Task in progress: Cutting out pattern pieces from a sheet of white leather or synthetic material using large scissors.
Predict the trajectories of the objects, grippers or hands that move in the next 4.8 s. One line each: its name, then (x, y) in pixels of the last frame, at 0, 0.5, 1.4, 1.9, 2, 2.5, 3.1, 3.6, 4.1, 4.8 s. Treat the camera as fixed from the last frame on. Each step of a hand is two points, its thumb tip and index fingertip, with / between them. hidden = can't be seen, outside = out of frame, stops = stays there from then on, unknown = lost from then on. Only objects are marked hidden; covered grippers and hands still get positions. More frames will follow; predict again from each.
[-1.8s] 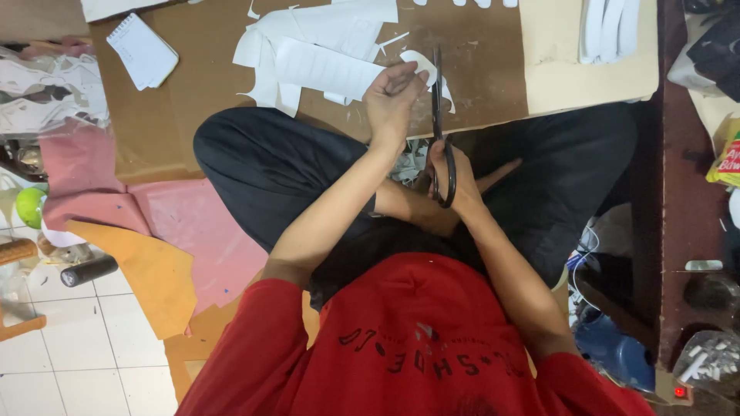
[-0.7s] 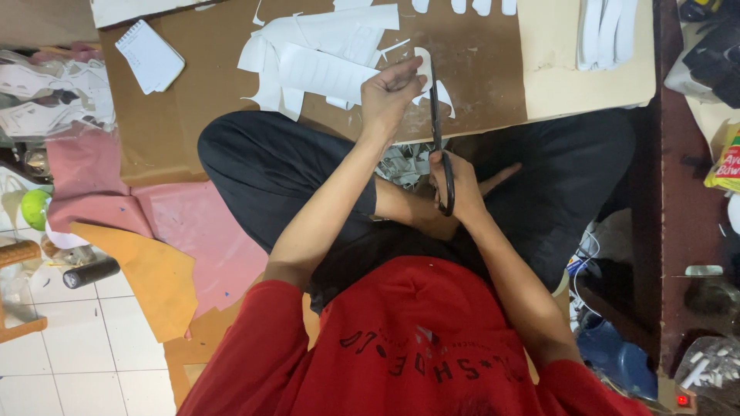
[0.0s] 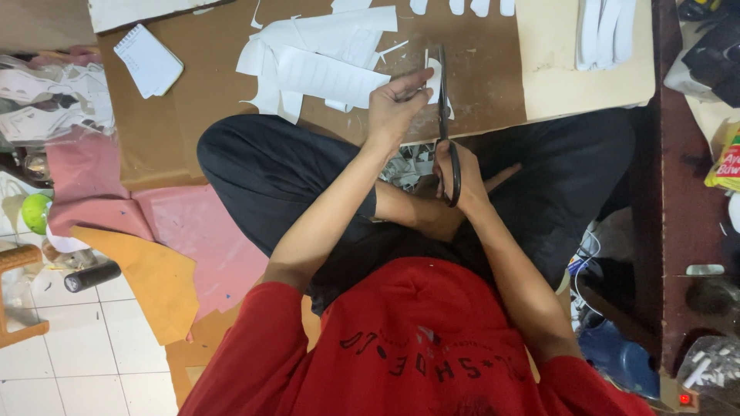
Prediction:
large black scissors: (445, 132) (451, 126) (445, 135) (445, 130) (445, 130) (446, 131) (445, 134) (448, 134) (508, 114) (514, 108)
small rounded white strip: (435, 80) (443, 85) (430, 87) (426, 87) (425, 87) (420, 84) (417, 71) (418, 62) (485, 25) (496, 13)
left hand: (428, 95)/(429, 75) (434, 102)/(439, 81) (424, 77)/(429, 85) (435, 88)/(433, 95) (434, 87)/(432, 95) (430, 85)/(431, 87) (424, 78)/(425, 82) (425, 77)/(422, 74) (481, 35)/(475, 27) outside
right hand: (443, 141)/(437, 168) (457, 141)/(439, 156) (451, 150)/(435, 167) (455, 150)/(434, 165) (456, 149)/(433, 164) (455, 152)/(437, 168) (456, 150)/(439, 173) (449, 150)/(443, 172) (519, 125)/(486, 146) (523, 121)/(488, 143)

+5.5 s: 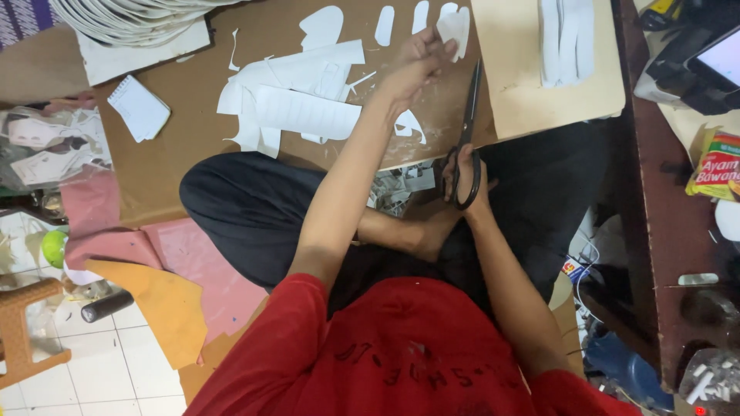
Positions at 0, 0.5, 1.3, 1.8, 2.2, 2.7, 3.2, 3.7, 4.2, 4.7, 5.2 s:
large black scissors: (467, 134) (466, 136) (467, 135) (469, 119) (468, 118) (450, 120) (438, 125) (431, 101) (491, 96) (395, 189) (378, 171)
small rounded white strip: (453, 32) (460, 32) (440, 18) (429, 16) (423, 16) (415, 38) stops
lined white rectangular sheet: (308, 112) (308, 112) (308, 112) (308, 112) (308, 112) (308, 112) (311, 105) (359, 129) (388, 106) (381, 96) (389, 107)
left hand: (453, 54)/(444, 51) (461, 40)/(456, 47) (465, 31)/(445, 31) (457, 35)/(444, 35) (454, 28)/(437, 30) (363, 62)/(352, 59) (339, 103)/(336, 95) (370, 114)/(370, 89) (340, 119)/(343, 106) (348, 120)/(346, 95) (354, 132)/(357, 99)
right hand: (474, 144)/(452, 169) (473, 145)/(450, 168) (457, 144)/(453, 168) (453, 139)/(476, 149) (452, 139)/(473, 151) (442, 149)/(466, 140) (435, 158)/(457, 157) (394, 122)/(420, 94) (439, 108)/(467, 104) (397, 203)/(392, 215) (379, 182)/(380, 200)

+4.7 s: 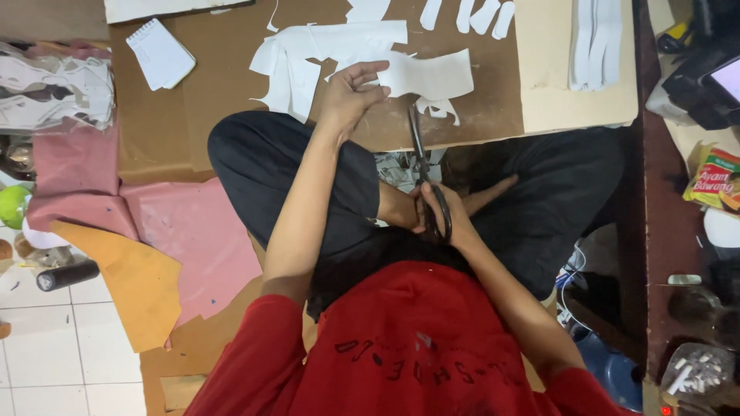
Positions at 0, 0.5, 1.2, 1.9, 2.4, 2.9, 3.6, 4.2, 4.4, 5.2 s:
large black scissors: (423, 171) (413, 150) (412, 148) (411, 147) (408, 144) (407, 138) (408, 137) (406, 135) stops
lined white rectangular sheet: (425, 74) (435, 85) (433, 83) (433, 84) (432, 85) (432, 85) (435, 87) stops
left hand: (385, 95)/(387, 69) (393, 106)/(399, 74) (395, 107)/(399, 72) (394, 106)/(399, 72) (392, 106)/(392, 68) (391, 108)/(392, 69) (391, 109)/(393, 69) (390, 83)/(390, 98) (396, 89)/(391, 104) (390, 84)/(394, 96)
right hand: (426, 185)/(415, 198) (415, 160)/(407, 181) (415, 160)/(408, 182) (407, 158)/(407, 186) (408, 156)/(404, 181) (408, 150)/(405, 178) (407, 150)/(406, 178) (406, 147)/(403, 172) (415, 139)/(403, 165) (419, 140)/(409, 165)

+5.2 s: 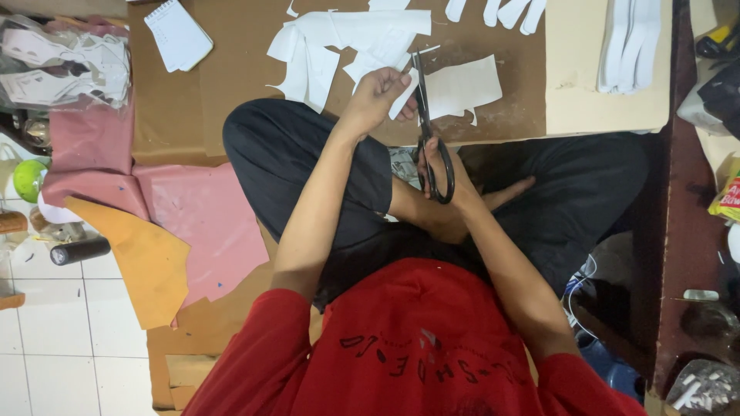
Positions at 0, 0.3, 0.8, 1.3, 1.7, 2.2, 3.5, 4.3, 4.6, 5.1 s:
small rounded white strip: (404, 95) (403, 89) (401, 88) (401, 86) (399, 75) (402, 77) (413, 67) stops
left hand: (408, 78)/(411, 91) (405, 74)/(410, 83) (404, 75)/(408, 85) (406, 74)/(405, 84) (409, 74)/(408, 72) (417, 82)/(413, 71) (416, 84)/(410, 64) (415, 82)/(410, 57) stops
right hand: (435, 137)/(422, 162) (437, 141)/(424, 167) (435, 143)/(428, 171) (434, 143)/(432, 173) (437, 141)/(424, 168) (436, 138)/(422, 165) (428, 141)/(418, 161) (425, 143)/(422, 170) stops

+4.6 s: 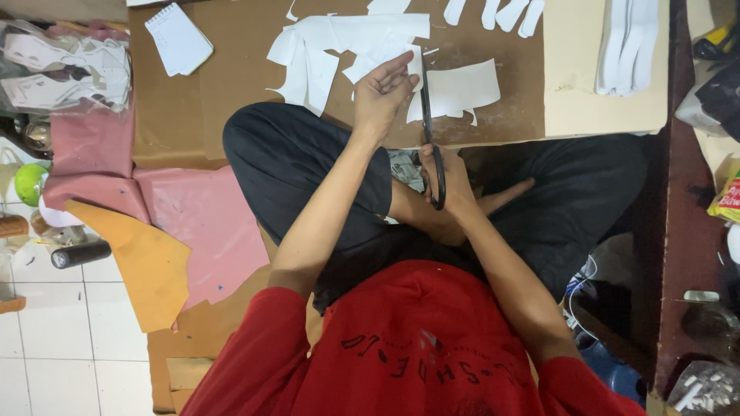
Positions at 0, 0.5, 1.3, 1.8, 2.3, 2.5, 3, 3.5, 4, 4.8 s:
small rounded white strip: (414, 67) (415, 68) (416, 72) (420, 87) (414, 83) (414, 83) (408, 78) (411, 85) (412, 75) (410, 63)
left hand: (414, 83)/(411, 58) (416, 85)/(412, 57) (415, 73)/(412, 69) (420, 82)/(421, 89) (415, 77)/(419, 84) (414, 75)/(418, 83) (411, 72)/(416, 79) (424, 87)/(425, 89) (419, 81)/(422, 84) (413, 73)/(410, 80)
right hand: (423, 145)/(421, 168) (425, 146)/(422, 170) (424, 143)/(421, 167) (435, 139)/(424, 164) (433, 140)/(424, 166) (437, 141)/(427, 169) stops

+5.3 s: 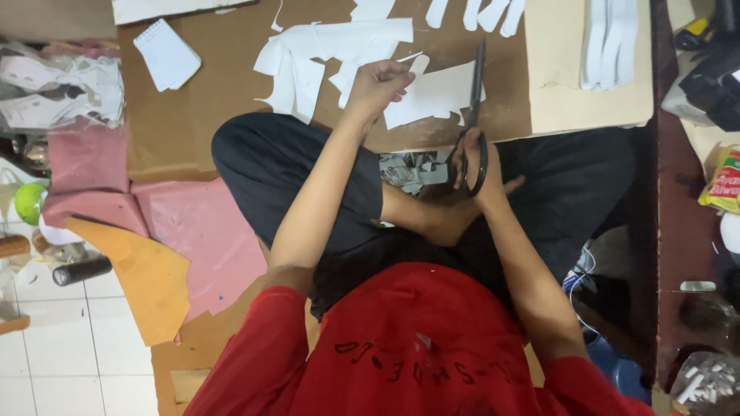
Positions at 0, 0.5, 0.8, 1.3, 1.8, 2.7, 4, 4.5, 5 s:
large black scissors: (474, 120) (520, 113) (524, 117) (522, 116) (530, 117) (506, 132) (415, 156) (414, 146) (413, 147)
lined white rectangular sheet: (432, 95) (432, 95) (432, 95) (432, 95) (432, 95) (438, 89) (419, 74) (426, 80) (428, 79)
small rounded white strip: (416, 69) (515, 35) (466, 32) (487, 40) (529, 56) (522, 63) stops
left hand: (410, 77)/(411, 74) (501, 46)/(497, 39) (447, 48)/(441, 43) (471, 54)/(462, 52) (512, 67)/(494, 62) (406, 82)/(409, 64) (390, 97)/(392, 50) (395, 100)/(397, 57) (396, 100)/(398, 56)
right hand: (477, 134)/(458, 155) (530, 122)/(494, 143) (536, 126)/(498, 147) (534, 126)/(496, 148) (537, 128)/(497, 148) (502, 142)/(481, 155) (420, 171)/(406, 189) (422, 166)/(404, 180) (415, 165)/(406, 182)

